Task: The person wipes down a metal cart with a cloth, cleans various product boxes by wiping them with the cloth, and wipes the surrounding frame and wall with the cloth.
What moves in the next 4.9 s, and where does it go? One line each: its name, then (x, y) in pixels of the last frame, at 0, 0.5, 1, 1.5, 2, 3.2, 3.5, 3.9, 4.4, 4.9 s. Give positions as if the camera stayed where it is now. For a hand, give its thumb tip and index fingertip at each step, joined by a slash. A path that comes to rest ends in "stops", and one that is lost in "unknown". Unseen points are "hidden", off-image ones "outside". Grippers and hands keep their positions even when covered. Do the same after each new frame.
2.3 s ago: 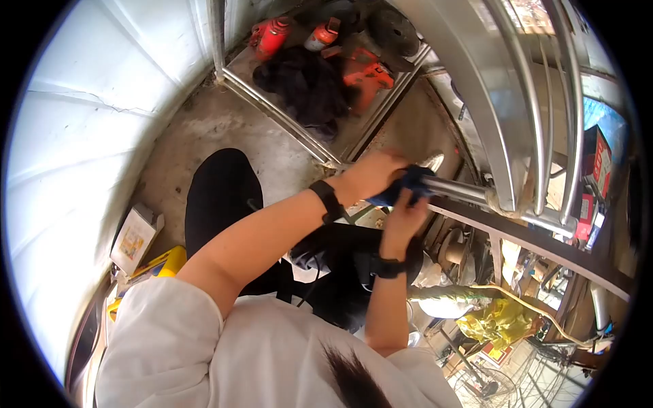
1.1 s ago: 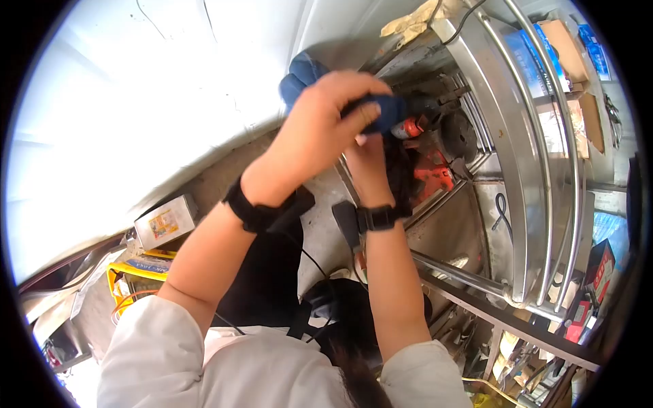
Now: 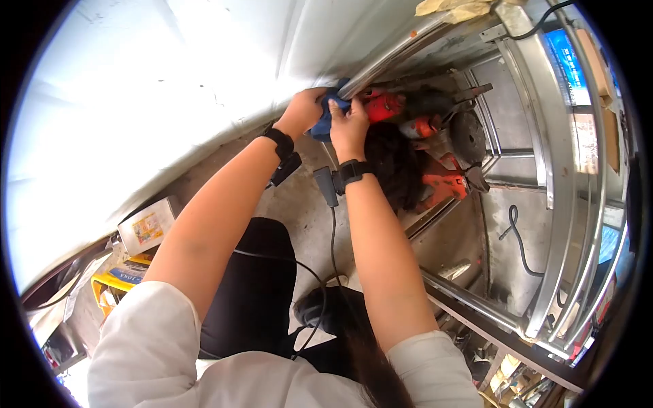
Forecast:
dark blue cloth: (329, 112) (342, 144) (342, 177) (334, 173) (349, 175) (306, 132) (327, 160) (349, 219) (324, 128) (313, 197)
left hand: (322, 102)/(330, 92) (312, 127)/(311, 126) (326, 177)/(324, 175) (319, 167)/(317, 166) (342, 198)/(338, 195) (292, 123)/(289, 121) (311, 142)/(307, 135) (330, 195)/(331, 195) (320, 152)/(317, 148) (346, 220)/(344, 205)
right hand: (329, 100)/(340, 91) (370, 137)/(378, 127) (358, 182)/(359, 174) (344, 163)/(350, 161) (353, 182)/(361, 180) (326, 139)/(331, 133) (343, 174)/(348, 167) (369, 233)/(385, 221) (325, 140)/(339, 128) (329, 188)/(330, 169)

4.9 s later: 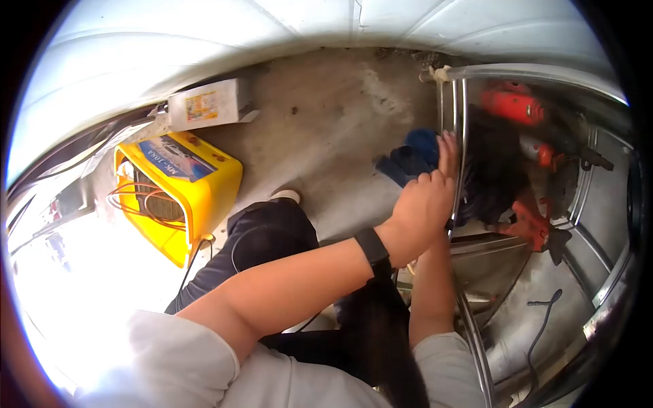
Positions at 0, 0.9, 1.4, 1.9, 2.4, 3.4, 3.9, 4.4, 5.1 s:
dark blue cloth: (410, 158) (438, 232) hidden hidden hidden hidden hidden hidden hidden
left hand: (432, 206)/(440, 189) (405, 257)/(403, 225) unknown
right hand: (432, 158)/(443, 139) (451, 227)/(455, 221) unknown

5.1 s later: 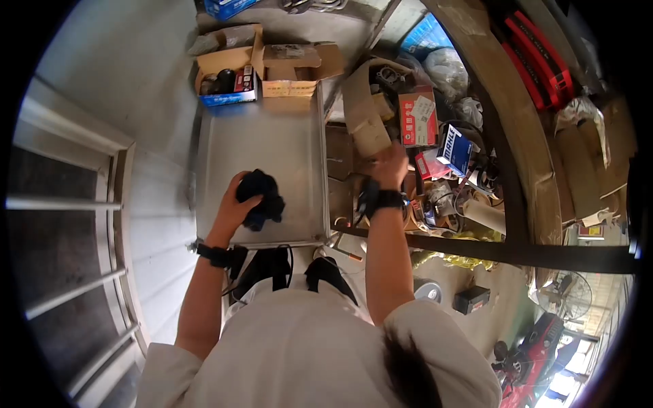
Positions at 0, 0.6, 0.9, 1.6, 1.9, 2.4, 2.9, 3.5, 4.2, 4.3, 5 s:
dark blue cloth: (260, 198) (242, 202) (253, 191) (236, 195) (238, 159) (226, 155) (228, 192) (200, 226) (207, 218) (207, 219) (217, 201)
blue and white MAHLE box: (455, 150) (455, 150) (455, 150) (461, 153) (430, 102) (255, 162) (257, 176) (258, 112) (231, 118) (227, 116) (225, 118)
left hand: (261, 197)/(252, 173) (240, 204)/(233, 185) (254, 191)/(247, 172) (236, 184)/(230, 180) (236, 155)/(226, 146) (227, 158)/(213, 136) (228, 174)/(238, 166) (194, 220)/(197, 211) (204, 212)/(204, 207) (204, 213)/(203, 209) (212, 193)/(215, 187)
right hand: (387, 145)/(389, 148) (416, 127)/(408, 129) (441, 150)/(431, 171) (465, 157)/(469, 169) (424, 100)/(439, 106) (257, 170)/(262, 148) (271, 169)/(265, 163) (264, 116)/(266, 119) (235, 122)/(234, 125) (227, 124)/(225, 127) (425, 132)/(428, 134)

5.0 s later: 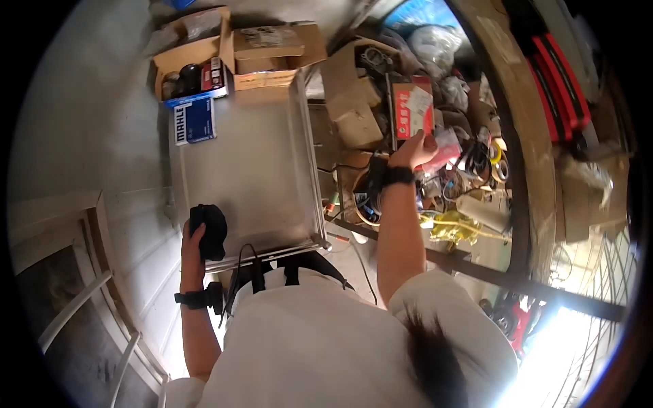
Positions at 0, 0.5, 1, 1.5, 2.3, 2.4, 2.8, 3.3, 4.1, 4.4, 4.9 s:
dark blue cloth: (209, 231) (206, 239) (208, 243) (198, 266) (206, 237) (209, 237) stops
clear plastic bag: (445, 147) (443, 154) (223, 153) (194, 126) (188, 123) stops
brown cardboard box with lid flap: (269, 56) (269, 56) (269, 56) (269, 56) (267, 39) (269, 42) (281, 50) (280, 48) (269, 50) stops
left hand: (201, 225)/(201, 213) (202, 232)/(200, 220) (207, 235)/(202, 228) (195, 262)/(189, 254) (218, 247)/(198, 235) (222, 248)/(201, 235) (222, 250)/(202, 235) (221, 249)/(202, 234) (221, 253)/(203, 236) (220, 248)/(202, 232) (219, 247)/(202, 231)
right hand: (423, 132)/(425, 133) (432, 164)/(430, 175) (228, 149)/(226, 146) (215, 128)/(216, 124) (268, 18)/outside (271, 27)/(286, 10) (261, 59)/(270, 51) (261, 65)/(264, 62) (278, 67)/(280, 67) (406, 114)/(410, 125) (439, 119)/(423, 117)

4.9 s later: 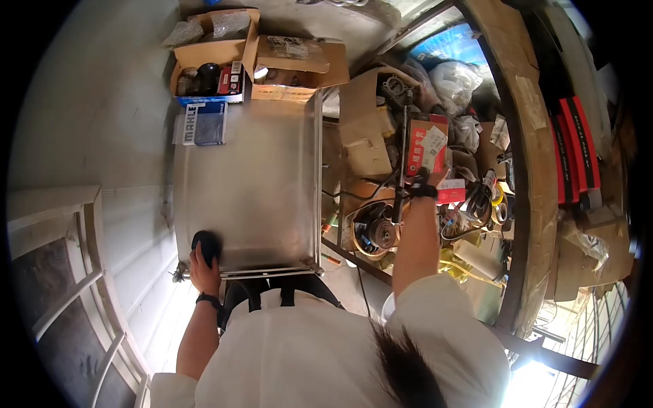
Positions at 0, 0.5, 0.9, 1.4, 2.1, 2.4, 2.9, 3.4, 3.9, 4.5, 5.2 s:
red and brown carton with white label: (426, 147) (423, 139) (323, 134) (272, 116) (266, 117) (278, 127) (264, 126) (267, 144) (262, 120) (279, 106) (279, 106)
right hand: (451, 161)/(435, 156) (450, 152)/(429, 143) (371, 141)/(346, 139) (303, 111)/(303, 113) (278, 132)/(283, 91) (289, 111)/(289, 92) (267, 148)/(275, 101) (286, 135)/(247, 119) (276, 142)/(273, 99) (276, 135)/(282, 106) (431, 173)/(441, 201)

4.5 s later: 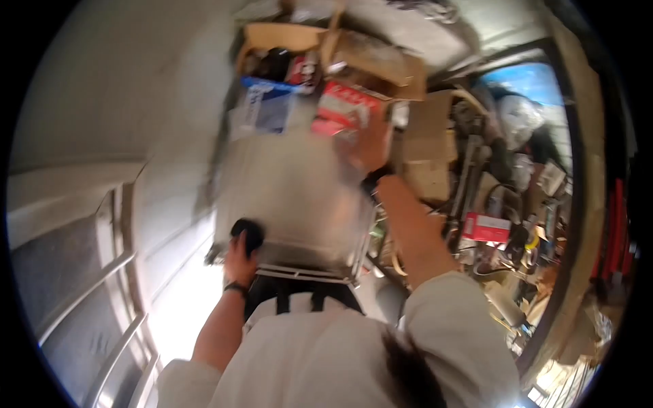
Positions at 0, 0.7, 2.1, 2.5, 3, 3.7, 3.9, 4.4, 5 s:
dark blue cloth: (247, 235) (250, 237) (236, 204) (275, 236) (295, 250) (258, 239) stops
slim red box: (487, 227) (492, 231) (319, 281) (308, 259) (318, 278) (381, 70) (356, 65) (359, 70) (372, 63)
left hand: (252, 253)/(242, 229) (252, 248)/(242, 228) (224, 194)/(219, 183) (268, 224)/(259, 199) (302, 253)/(296, 226) (262, 249)/(251, 234) stops
right hand: (345, 140)/(356, 111) (482, 209)/(483, 237) (331, 289)/(350, 238) (329, 268)/(325, 231) (338, 266)/(334, 236) (394, 93)/(406, 66) (388, 83)/(385, 47) (382, 89)/(381, 58) (384, 75)/(397, 69)

